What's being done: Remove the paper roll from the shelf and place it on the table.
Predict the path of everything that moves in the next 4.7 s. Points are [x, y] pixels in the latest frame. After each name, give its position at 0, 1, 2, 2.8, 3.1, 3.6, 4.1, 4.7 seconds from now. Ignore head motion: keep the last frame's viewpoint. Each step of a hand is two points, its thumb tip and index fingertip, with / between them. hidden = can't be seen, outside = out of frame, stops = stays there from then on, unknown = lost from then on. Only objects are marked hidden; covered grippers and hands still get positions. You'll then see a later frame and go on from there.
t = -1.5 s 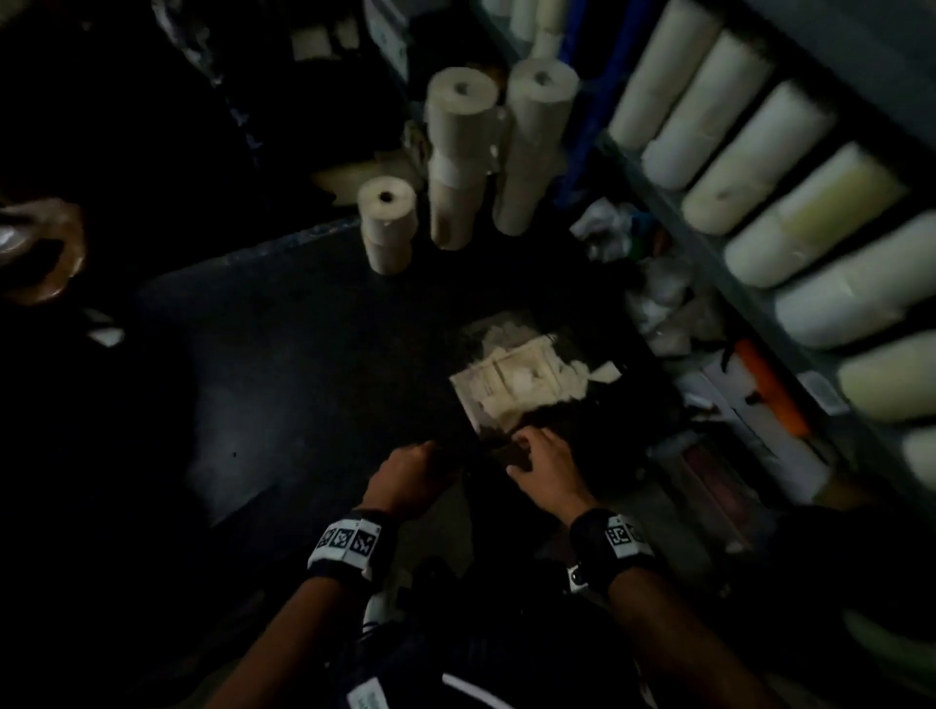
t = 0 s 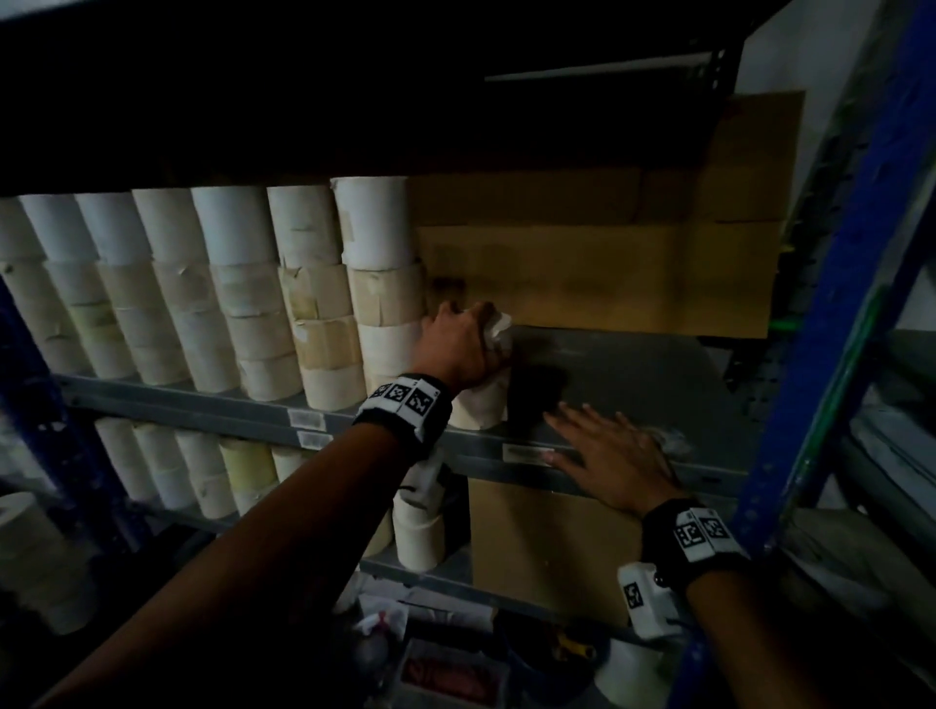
white paper roll: [486, 339] [559, 405] [393, 641] outside outside outside outside outside
cream paper roll: [481, 399] [481, 403] [271, 661] outside outside outside outside outside
left hand: [512, 349]/[487, 306] [518, 385]/[494, 359] outside/[281, 631] outside outside outside outside outside
right hand: [546, 450]/[546, 405] [522, 418]/[560, 340] [313, 706]/[348, 607] outside outside outside outside outside

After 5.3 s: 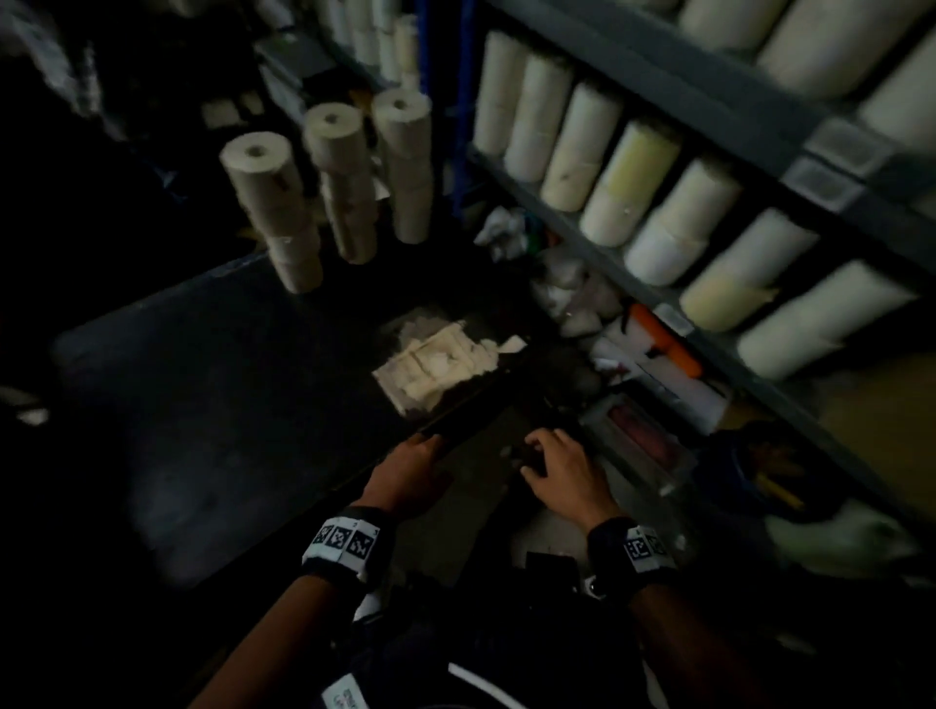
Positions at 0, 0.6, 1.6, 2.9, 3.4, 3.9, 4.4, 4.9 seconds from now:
tall white paper roll: hidden outside outside outside outside outside [660, 469] [434, 391]
cream paper roll: outside outside outside outside outside outside [542, 438] [340, 410]
left hand: [454, 470]/[448, 450] [932, 342]/[933, 296] outside outside outside outside [592, 493]/[578, 422] [375, 432]/[341, 374]
right hand: [522, 468]/[527, 443] outside outside outside outside outside [644, 464]/[646, 420] [400, 387]/[411, 344]

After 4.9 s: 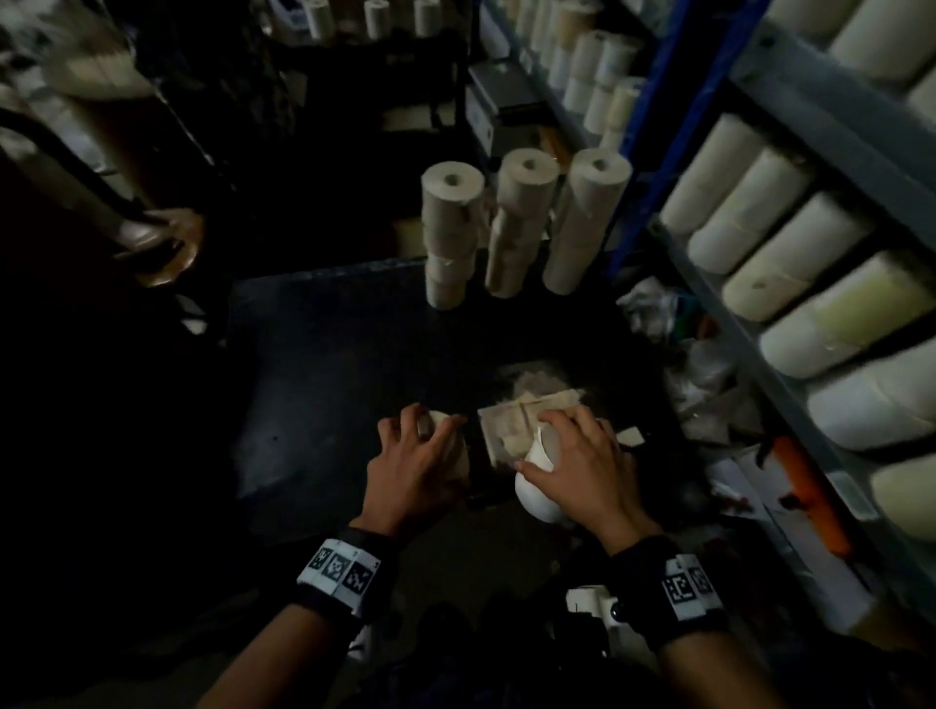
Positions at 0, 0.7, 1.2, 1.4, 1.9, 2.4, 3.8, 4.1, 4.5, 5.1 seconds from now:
tall white paper roll: [546, 475] [467, 350] [402, 306] [372, 260] stops
cream paper roll: [443, 449] [393, 294] [384, 292] stops
left hand: [473, 494]/[460, 421] [409, 308]/[398, 272] [382, 372]/[352, 343] [384, 381]/[355, 343] [361, 370]/[358, 360] [422, 511]/[417, 499] outside outside unknown
right hand: [516, 462]/[539, 418] [446, 352]/[456, 321] [381, 308]/[390, 278] [357, 271]/[368, 242] [391, 307]/[389, 269] [481, 516]/[487, 492] outside outside outside unknown

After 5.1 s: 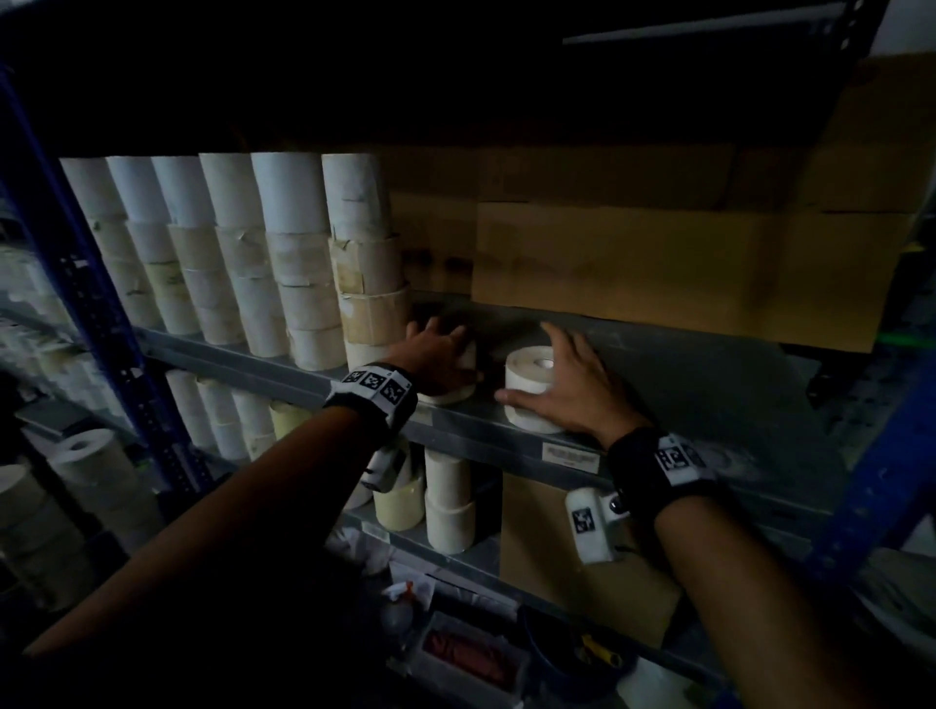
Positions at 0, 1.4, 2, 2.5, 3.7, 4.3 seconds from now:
white paper roll: [534, 387] outside outside outside outside outside
cream paper roll: [449, 371] outside outside outside outside outside
left hand: [488, 371]/[466, 329] outside outside outside outside outside
right hand: [498, 397]/[545, 324] outside outside outside outside outside

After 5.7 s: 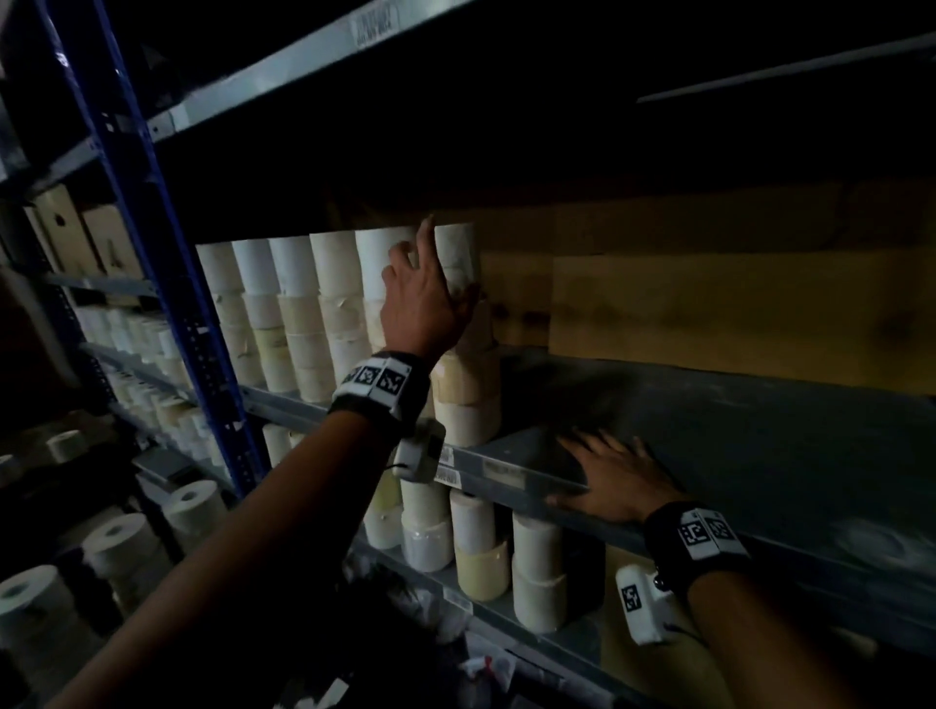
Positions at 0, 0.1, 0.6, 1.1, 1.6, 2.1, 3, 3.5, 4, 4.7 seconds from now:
tall off-white paper roll: [455, 259] [456, 258] [498, 248] [570, 416] [554, 428] [585, 437] [624, 470] outside outside outside
yellowed paper roll: [471, 325] [471, 325] [471, 325] [471, 325] [470, 323] [503, 303] [548, 458] outside outside outside
left hand: [477, 288]/[425, 224] [482, 281]/[437, 216] [522, 282]/[480, 223] [586, 454]/[558, 393] [481, 329]/[464, 288] [510, 330]/[496, 273] [567, 495]/[562, 410] outside/[347, 691] outside outside
right hand: [545, 496]/[559, 428] [546, 496]/[560, 428] [541, 494]/[571, 427] [572, 499]/[636, 415] [501, 428]/[550, 368] [551, 434]/[580, 387] [586, 487]/[609, 422] outside/[419, 687] outside outside

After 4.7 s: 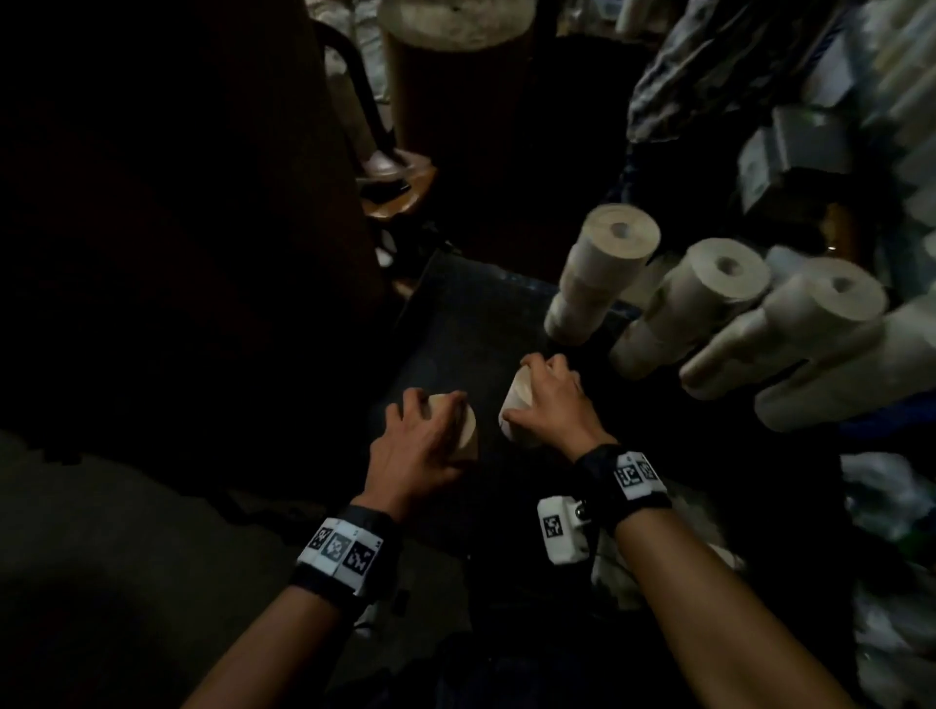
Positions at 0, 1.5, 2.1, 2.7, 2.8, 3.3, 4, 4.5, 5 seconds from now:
tall off-white paper roll: [525, 405] [501, 316] [501, 316] [501, 316] [501, 316] hidden hidden hidden hidden
yellowed paper roll: [450, 427] [507, 275] [503, 287] [503, 287] [503, 287] hidden hidden hidden hidden
left hand: [472, 469]/[462, 395] [508, 317]/[503, 275] [495, 563]/[493, 540] outside outside unknown
right hand: [507, 416]/[526, 366] [561, 454]/[560, 423] [546, 601]/[554, 575] outside outside unknown

